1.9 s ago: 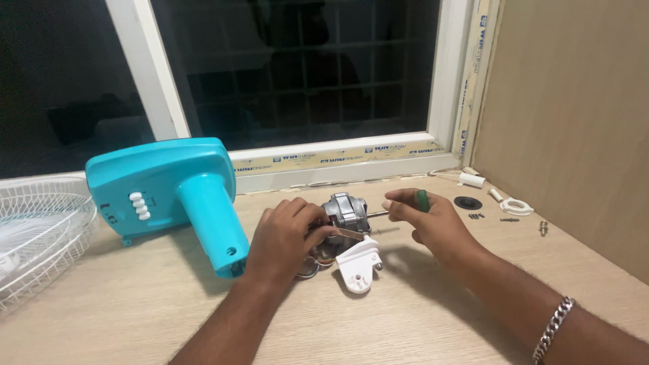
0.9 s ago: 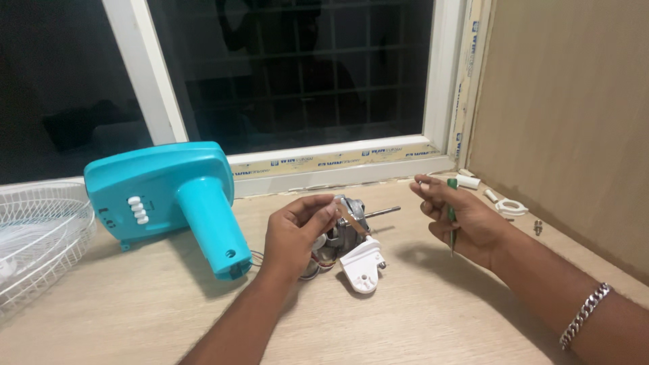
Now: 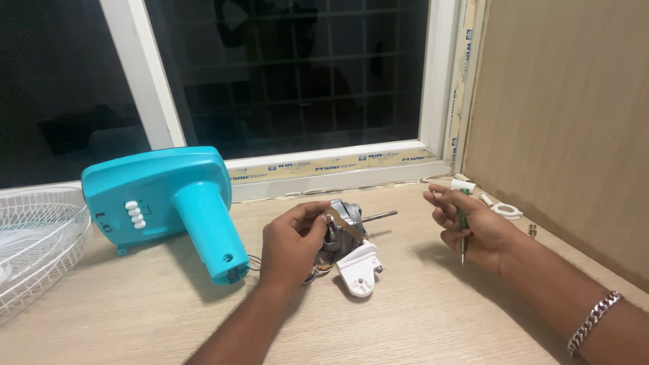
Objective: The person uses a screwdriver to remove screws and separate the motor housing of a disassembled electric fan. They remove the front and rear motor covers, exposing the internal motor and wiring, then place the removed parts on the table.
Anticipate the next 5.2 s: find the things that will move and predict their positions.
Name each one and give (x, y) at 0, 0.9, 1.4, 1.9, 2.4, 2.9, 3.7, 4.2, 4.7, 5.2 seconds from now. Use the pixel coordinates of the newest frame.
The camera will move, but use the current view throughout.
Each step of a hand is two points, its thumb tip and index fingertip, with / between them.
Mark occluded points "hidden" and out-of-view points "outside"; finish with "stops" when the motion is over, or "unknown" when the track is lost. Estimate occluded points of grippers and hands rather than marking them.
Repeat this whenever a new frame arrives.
green-handled screwdriver: (463, 221) (462, 224) (479, 201) (501, 218) (506, 214) (500, 218) (396, 228) (391, 248) (401, 219) (389, 239)
small metal screw: (433, 194) (433, 199) hidden hidden hidden hidden (483, 226) stops
left hand: (325, 219)/(329, 206) (336, 247)/(335, 238) (334, 246)/(335, 228) (337, 253)/(338, 237) (347, 255)/(346, 244) (344, 248)/(346, 235) (332, 246)/(330, 238) (331, 250)/(309, 210) (298, 233)/(282, 214) (329, 238)/(304, 221)
right hand: (438, 193)/(430, 188) (438, 193)/(429, 198) (453, 211)/(453, 211) (497, 229)/(487, 225) (504, 230)/(494, 220) (492, 231)/(491, 230) (369, 241)/(372, 239) (363, 258)/(373, 245) (370, 230)/(376, 236) (369, 248)/(368, 259)

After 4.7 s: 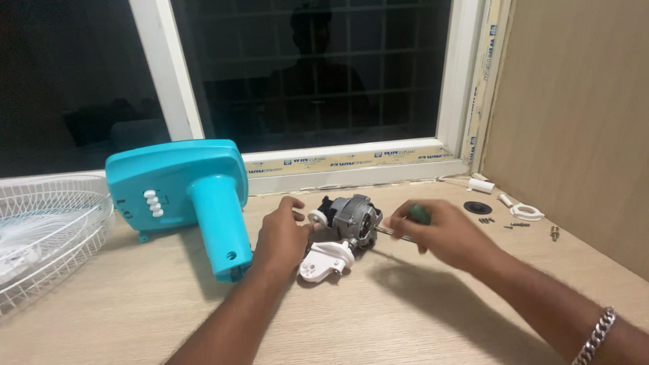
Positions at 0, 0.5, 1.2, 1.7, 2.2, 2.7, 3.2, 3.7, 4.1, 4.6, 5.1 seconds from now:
green-handled screwdriver: (419, 215) (406, 235) (398, 226) (428, 211) (415, 216) (399, 241) (408, 231) (396, 246) (404, 225) (388, 242) (393, 228)
left hand: (314, 226)/(299, 207) (346, 232)/(321, 214) (332, 259)/(315, 225) (333, 236)/(319, 240) (323, 242)/(321, 231) (322, 261)/(314, 238) (315, 219)/(305, 204) (337, 246)/(333, 231) (326, 259)/(322, 220) (328, 262)/(330, 233) (355, 246)/(332, 208)
right hand: (387, 225)/(393, 232) (386, 244)/(384, 255) (370, 241)/(385, 241) (407, 231)/(415, 228) (381, 231)/(389, 224) (374, 268)/(374, 246) (377, 247)/(379, 235) (370, 265)/(374, 251) (374, 262)/(377, 228) (360, 271)/(369, 243) (373, 231)/(370, 209)

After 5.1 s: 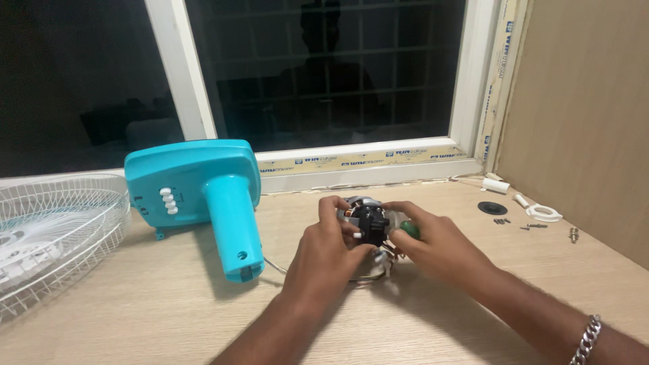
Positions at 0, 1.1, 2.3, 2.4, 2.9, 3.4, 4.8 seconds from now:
green-handled screwdriver: (409, 230) (416, 225) (432, 181) (433, 185) (429, 188) (424, 193) (419, 202)
left hand: (370, 247)/(347, 208) (366, 274)/(358, 189) (373, 257)/(348, 193) stops
right hand: (389, 232)/(386, 210) (388, 233)/(386, 225) (426, 181)/(425, 178) (424, 186)/(424, 182) (418, 194)/(425, 186) (407, 202)/(414, 184) (401, 209)/(403, 188)

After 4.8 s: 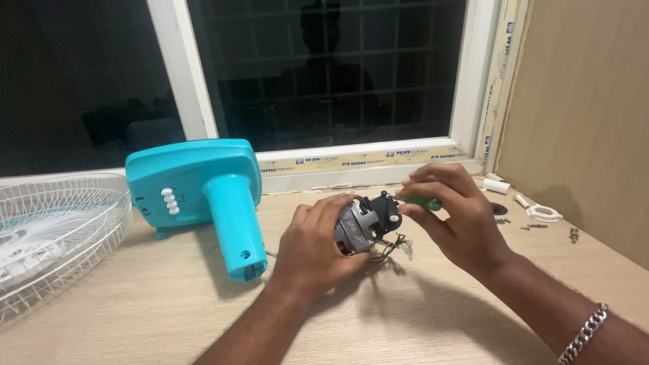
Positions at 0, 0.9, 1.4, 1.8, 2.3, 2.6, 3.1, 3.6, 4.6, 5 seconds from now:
metal fan motor with black gearbox and white bracket: (361, 225) (352, 225) stops
green-handled screwdriver: (420, 203) (398, 182) (397, 173) (397, 174) (417, 168) (417, 169) (410, 174) (413, 171) (400, 177) (399, 180)
left hand: (372, 258)/(348, 197) (363, 252)/(341, 195) (364, 247)/(334, 191) (364, 251)/(336, 192) (366, 253)/(339, 193) stops
right hand: (402, 209)/(404, 188) (388, 192)/(393, 174) (389, 179)/(391, 158) (393, 182)/(396, 155) (431, 155)/(439, 146) (425, 157)/(440, 150) (412, 168)/(421, 156) (417, 164)/(428, 152) (391, 184)/(401, 163) (390, 193)/(391, 171)

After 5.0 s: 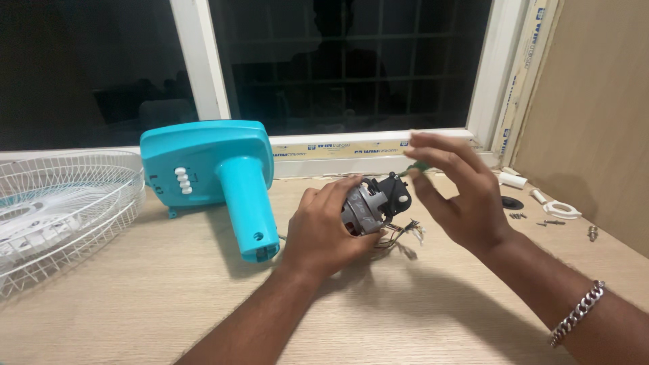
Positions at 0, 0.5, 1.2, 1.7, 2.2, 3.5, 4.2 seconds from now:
metal fan motor with black gearbox and white bracket: (366, 207) (365, 208) (361, 213) (353, 210) (356, 210) (363, 216) (373, 226)
green-handled screwdriver: (419, 166) (425, 162) (419, 169) (402, 180) (410, 173) (420, 169) (438, 181)
left hand: (380, 238)/(356, 179) (379, 241)/(356, 179) (380, 246)/(352, 190) (370, 242)/(343, 188) (375, 243)/(346, 191) (381, 251)/(354, 195) (381, 274)/(369, 208)
right hand: (408, 179)/(411, 156) (415, 165)/(420, 145) (414, 178)/(415, 151) (407, 193)/(400, 172) (414, 184)/(409, 160) (420, 174)/(420, 148) (423, 179)/(416, 176)

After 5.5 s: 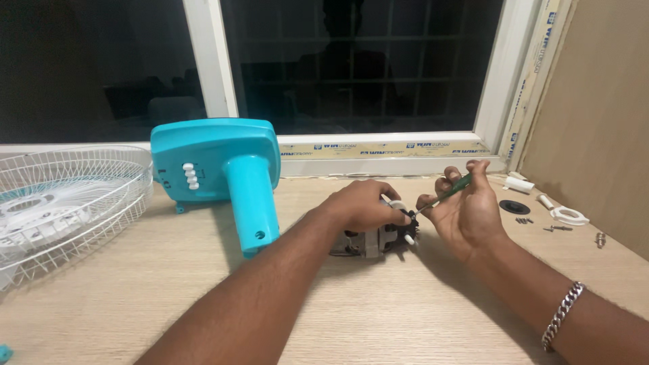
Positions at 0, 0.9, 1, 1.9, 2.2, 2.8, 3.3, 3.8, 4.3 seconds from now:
green-handled screwdriver: (453, 189) (454, 193) (453, 193) (434, 200) (437, 203) (437, 210) (449, 193) (432, 177) (417, 176)
left hand: (404, 225)/(394, 201) (400, 231)/(405, 216) (402, 234)/(405, 219) (403, 229)/(398, 217) (391, 214)/(400, 206) (392, 219)/(396, 208) (393, 232)/(403, 216) (385, 262)/(385, 197) (386, 256)/(378, 206)
right hand: (491, 161)/(468, 167) (438, 172)/(436, 189) (440, 173)/(436, 188) (410, 210)/(406, 211) (412, 218)/(407, 216) (418, 224)/(407, 217) (463, 159)/(451, 176) (455, 146)/(444, 166) (444, 139)/(422, 163)

